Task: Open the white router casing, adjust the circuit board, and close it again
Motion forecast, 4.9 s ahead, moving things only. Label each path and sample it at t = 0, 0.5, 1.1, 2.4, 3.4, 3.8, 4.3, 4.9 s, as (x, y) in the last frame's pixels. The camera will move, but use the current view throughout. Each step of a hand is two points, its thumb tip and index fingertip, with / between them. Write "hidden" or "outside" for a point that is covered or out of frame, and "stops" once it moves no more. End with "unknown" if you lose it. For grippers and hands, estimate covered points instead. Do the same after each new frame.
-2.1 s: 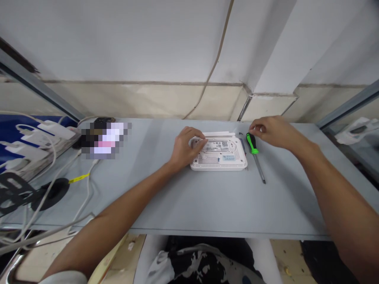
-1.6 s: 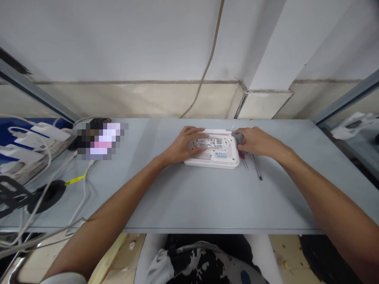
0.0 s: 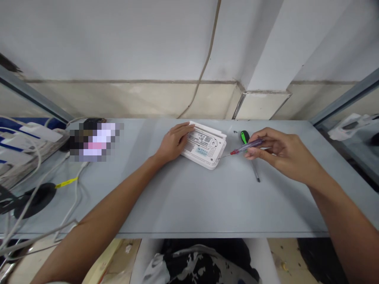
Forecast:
purple and red screwdriver: (243, 148) (243, 149) (241, 159) (250, 167) (243, 144) (230, 133) (243, 147) (241, 162)
right hand: (248, 152)/(251, 146) (249, 152)/(250, 147) (247, 163)/(245, 160) (257, 175)/(255, 170) (264, 144)/(247, 144) (240, 128)/(233, 137) (256, 147)/(245, 145) (244, 168)/(241, 161)

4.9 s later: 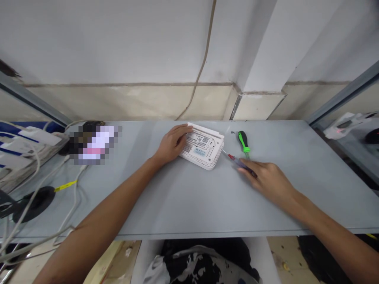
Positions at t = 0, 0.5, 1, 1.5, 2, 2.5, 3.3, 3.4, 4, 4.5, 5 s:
purple and red screwdriver: (239, 163) (255, 147) (231, 169) (231, 169) (232, 169) (227, 175) (235, 174) (230, 177) (206, 178) (208, 180) (231, 173)
left hand: (185, 136)/(194, 132) (193, 145)/(197, 134) (198, 149)/(198, 134) (197, 146)/(198, 134) (197, 146)/(198, 134) (196, 144)/(198, 134) (193, 140)/(193, 134) (194, 140)/(194, 134) (193, 141)/(194, 134) (192, 138)/(193, 135) (197, 145)/(195, 135)
right hand: (241, 168)/(239, 161) (265, 154)/(262, 147) (238, 176)/(234, 170) (238, 175)/(234, 168) (238, 173)/(234, 167) (234, 184)/(233, 174) (243, 181)/(238, 176) (240, 184)/(233, 177) (217, 186)/(211, 178) (212, 189)/(213, 182) (238, 179)/(237, 175)

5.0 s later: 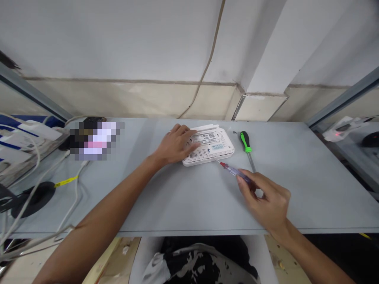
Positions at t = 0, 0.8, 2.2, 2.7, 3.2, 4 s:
white vented router cover with label: (207, 145) (207, 145) (205, 128) (204, 128) (199, 120) (212, 132)
purple and red screwdriver: (234, 171) (255, 161) (253, 163) (240, 165) (237, 170) (237, 170)
left hand: (199, 144)/(197, 133) (203, 165)/(205, 139) (197, 145)/(197, 130) (194, 143)/(198, 127) (187, 135)/(192, 121) (203, 155)/(209, 127)
right hand: (241, 178)/(240, 173) (263, 168)/(263, 163) (261, 169)/(260, 164) (242, 172)/(241, 165) (226, 137)/(227, 125) (221, 134)/(222, 132)

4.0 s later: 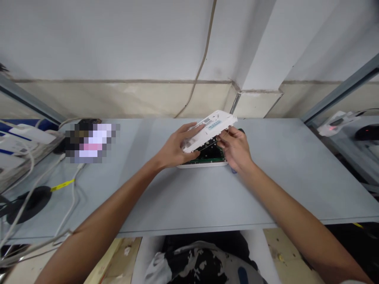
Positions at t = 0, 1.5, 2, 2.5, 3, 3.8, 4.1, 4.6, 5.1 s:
white vented router cover with label: (208, 130) (216, 133) (188, 116) (185, 114) (195, 124) (200, 127) stops
purple and red screwdriver: (233, 170) (233, 170) (233, 170) (233, 170) (233, 170) (233, 170) (233, 170) (241, 136) (219, 172)
left hand: (200, 153)/(205, 125) (201, 157)/(209, 129) (177, 122)/(178, 121) (173, 107)/(176, 103) (187, 113)/(188, 112) (186, 123)/(191, 121) (195, 148)/(201, 148) (192, 149)/(202, 143) (193, 147)/(201, 137)
right hand: (217, 132)/(218, 130) (222, 137)/(224, 129) (212, 137)/(214, 139) (208, 155)/(201, 154) (205, 167)/(202, 170) (233, 129)/(228, 128) (233, 150)/(230, 144) (235, 138)/(226, 131) (213, 174)/(213, 178)

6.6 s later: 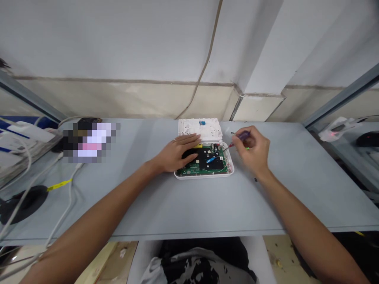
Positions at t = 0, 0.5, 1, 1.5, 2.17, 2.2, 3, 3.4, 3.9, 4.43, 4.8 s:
green circuit board with black heatsink: (202, 160) (202, 160) (205, 157) (207, 157) (207, 155) (207, 155) (203, 157) (213, 147) (229, 133) (227, 137) (225, 138)
purple and red screwdriver: (237, 140) (240, 138) (243, 136) (244, 137) (236, 148) (236, 150) (233, 149) stops
left hand: (197, 156)/(204, 142) (198, 155)/(203, 141) (202, 169)/(208, 147) (202, 170)/(203, 163) (198, 169)/(206, 167) (198, 168)/(206, 167) (190, 139)/(195, 134) (188, 137)/(195, 139) (194, 147)/(196, 138) (194, 146)/(195, 140) (193, 147)/(195, 143)
right hand: (233, 138)/(237, 138) (238, 134)/(241, 136) (242, 132)/(244, 133) (240, 130)/(243, 133) (230, 143)/(229, 140) (230, 143)/(229, 141) (212, 161)/(199, 158) (220, 155)/(211, 149) (233, 134)/(236, 130) (233, 137)/(237, 137) (232, 138)/(236, 138)

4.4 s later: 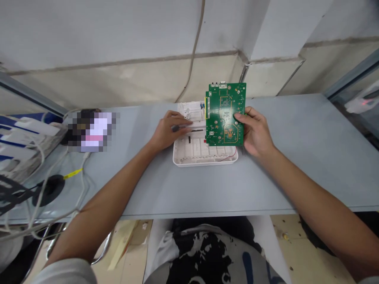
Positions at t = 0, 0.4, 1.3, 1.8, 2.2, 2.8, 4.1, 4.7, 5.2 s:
green circuit board with black heatsink: (226, 114) (224, 116) (226, 112) (198, 142) (200, 143) (204, 138) (190, 145) (190, 143) (194, 144)
left hand: (192, 129)/(193, 123) (192, 129)/(193, 125) (193, 125)/(194, 121) (187, 132)/(198, 122) (192, 127)/(197, 120) (193, 129)/(194, 118) (181, 129)/(181, 123) (182, 130)/(182, 125) (184, 131)/(184, 126)
right hand: (234, 115)/(239, 115) (232, 116)/(238, 115) (230, 123)/(240, 123) (206, 154)/(196, 150) (203, 162)/(203, 116) (227, 120)/(221, 112) (218, 143)/(217, 145) (220, 141)/(219, 135) (232, 126)/(230, 106)

